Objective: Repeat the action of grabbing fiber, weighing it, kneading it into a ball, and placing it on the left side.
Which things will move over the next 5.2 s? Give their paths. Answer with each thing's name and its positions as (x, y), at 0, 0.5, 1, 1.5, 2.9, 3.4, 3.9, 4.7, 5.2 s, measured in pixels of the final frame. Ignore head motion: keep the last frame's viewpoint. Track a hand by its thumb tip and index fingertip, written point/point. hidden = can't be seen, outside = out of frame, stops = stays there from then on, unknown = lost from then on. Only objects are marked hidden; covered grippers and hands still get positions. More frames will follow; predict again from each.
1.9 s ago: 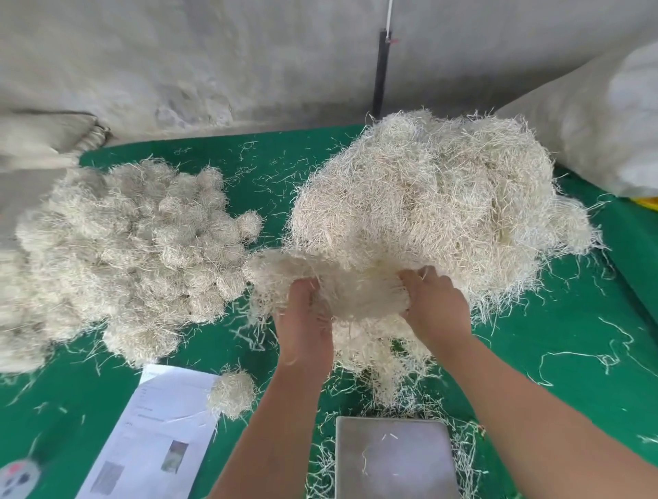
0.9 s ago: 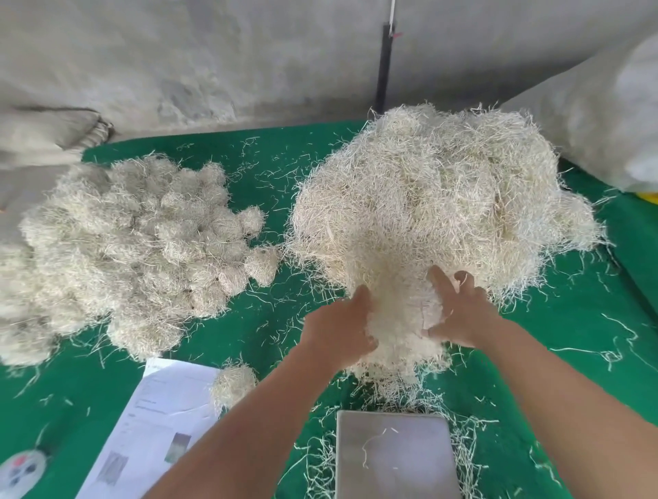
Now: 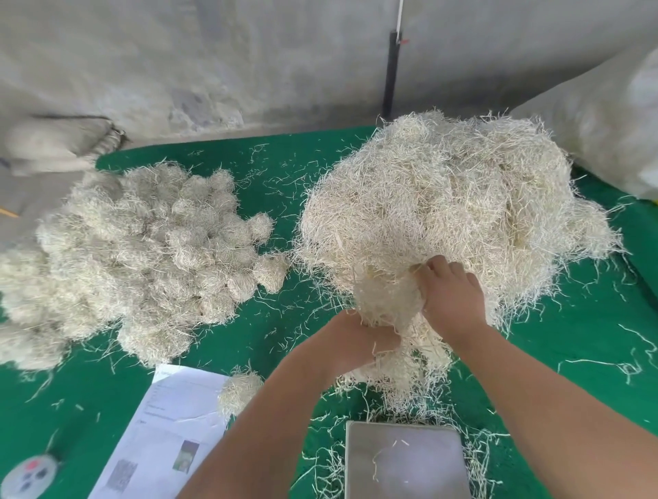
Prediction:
bunch of pale fiber: (389, 295) (381, 299) (345, 320) hidden (396, 478) (405, 473) (397, 494) (417, 493) (417, 493)
left hand: (385, 344)/(393, 344) (354, 349)/(366, 355) unknown
right hand: (434, 294)/(421, 276) (432, 290)/(415, 272) (467, 317)/(472, 289) (477, 351)/(471, 323) (451, 476)/(463, 483) outside/(423, 446) outside/(427, 450) (448, 493)/(449, 435) outside/(445, 439)

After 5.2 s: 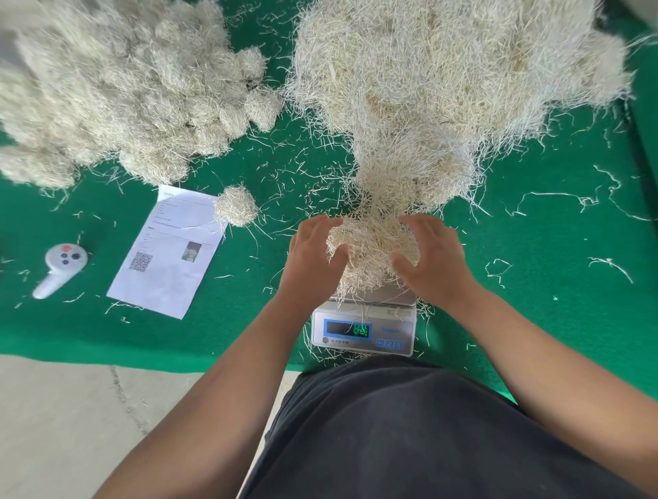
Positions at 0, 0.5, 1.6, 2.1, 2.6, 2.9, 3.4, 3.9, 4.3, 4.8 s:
bunch of pale fiber: (370, 255) (370, 255) (380, 187) (374, 192) (396, 171) (410, 173) (401, 159) (367, 167) (351, 198) (365, 192)
left hand: (345, 245)/(341, 221) (344, 236)/(340, 214) (389, 116)/(393, 130) (305, 117)/(313, 126) (384, 137)/(368, 148) (408, 205)/(387, 182) (369, 161)/(357, 140) (355, 149)/(354, 152) (335, 175)/(344, 168) (333, 162)/(337, 152)
right hand: (394, 253)/(402, 216) (422, 211)/(422, 189) (374, 161)/(378, 127) (419, 150)/(412, 145) (422, 143)/(418, 148) (434, 145)/(423, 143) (492, 130)/(487, 118) (394, 182)/(388, 87) (425, 165)/(410, 143) (411, 184)/(394, 152)

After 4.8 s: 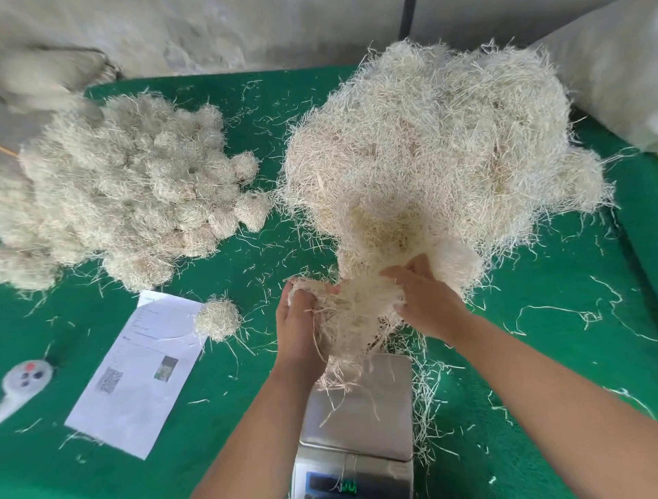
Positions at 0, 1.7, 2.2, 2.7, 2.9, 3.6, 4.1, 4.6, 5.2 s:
bunch of pale fiber: (352, 317) (335, 353) (347, 352) (363, 349) (371, 365) (361, 409) (357, 413) (357, 413) (368, 349)
right hand: (401, 305)/(381, 271) (399, 313)/(388, 311) (437, 300)/(430, 245) (382, 329)/(348, 336) (385, 352)/(385, 334) (387, 405)/(401, 363) (381, 421)/(390, 363) (376, 420)/(385, 361) (363, 357)/(375, 305)

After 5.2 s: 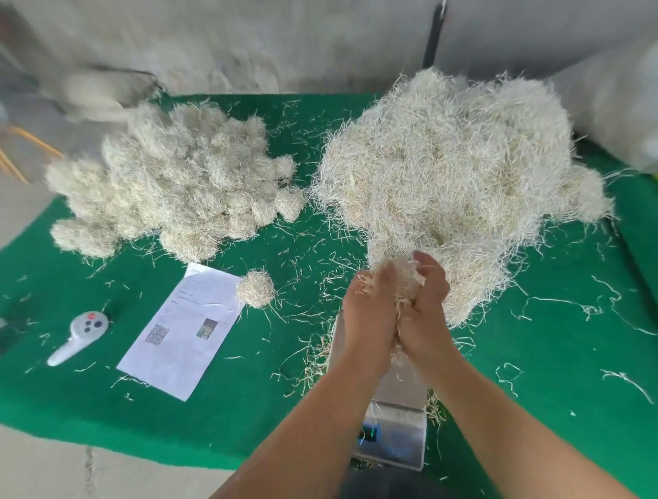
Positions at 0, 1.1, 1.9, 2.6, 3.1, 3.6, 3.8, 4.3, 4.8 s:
bunch of pale fiber: (399, 286) (425, 176) (466, 107) (415, 136) (396, 216) (387, 252) (336, 222) (271, 195) (302, 236)
small pale fiber ball: (256, 289) (256, 289) (256, 289) (256, 289) (256, 289) (256, 289) (256, 289) (256, 289) (250, 207)
left hand: (393, 261)/(398, 275) (413, 129)/(447, 165) (481, 49)/(447, 38) (371, 94)/(381, 130) (345, 245)/(348, 257) (396, 261)/(387, 258) (346, 232)/(331, 208) (288, 264)/(272, 231) (234, 226)/(242, 196)
right hand: (393, 297)/(406, 254) (422, 153)/(409, 116) (486, 4)/(433, 89) (464, 83)/(446, 72) (418, 193)/(417, 212) (392, 241)/(378, 246) (393, 243)/(382, 228) (384, 262)/(379, 261) (379, 281)/(377, 272)

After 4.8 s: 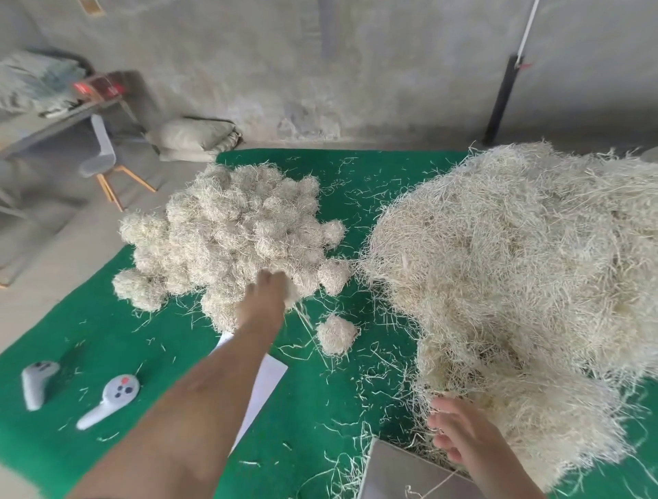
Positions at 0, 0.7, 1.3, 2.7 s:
small pale fiber ball: (287, 292) (308, 334) stops
bunch of pale fiber: hidden (480, 416) (479, 353) (494, 346)
left hand: (268, 312)/(280, 277) (473, 455)/(463, 392) (466, 339)/(480, 327) (445, 350)/(467, 323)
right hand: (430, 420)/(427, 403) (497, 429)/(491, 407) (491, 397)/(529, 331) (550, 362)/(543, 326)

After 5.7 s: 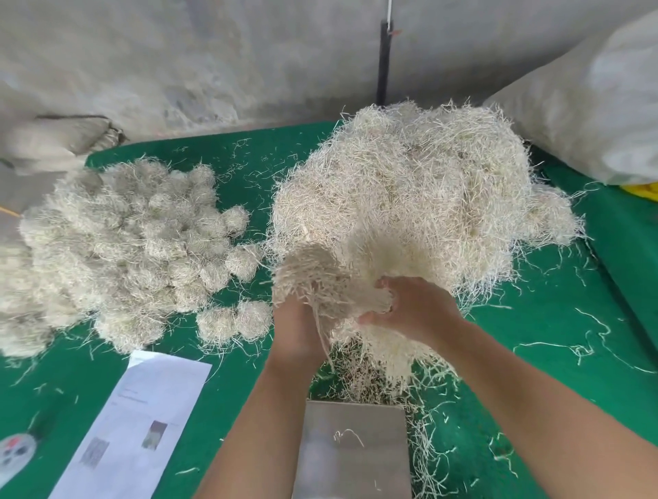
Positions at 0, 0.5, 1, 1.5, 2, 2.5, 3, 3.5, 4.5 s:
bunch of pale fiber: (324, 285) (312, 295) (294, 309) (382, 361) (323, 437) (334, 431) (344, 462) (358, 479) (351, 458)
right hand: (355, 322)/(375, 284) (435, 333)/(445, 308) (408, 317)/(409, 276) (383, 340)/(375, 351) (338, 428)/(346, 378) (330, 452)/(339, 409) (361, 479)/(378, 392) (386, 458)/(370, 401) (367, 476)/(378, 406)

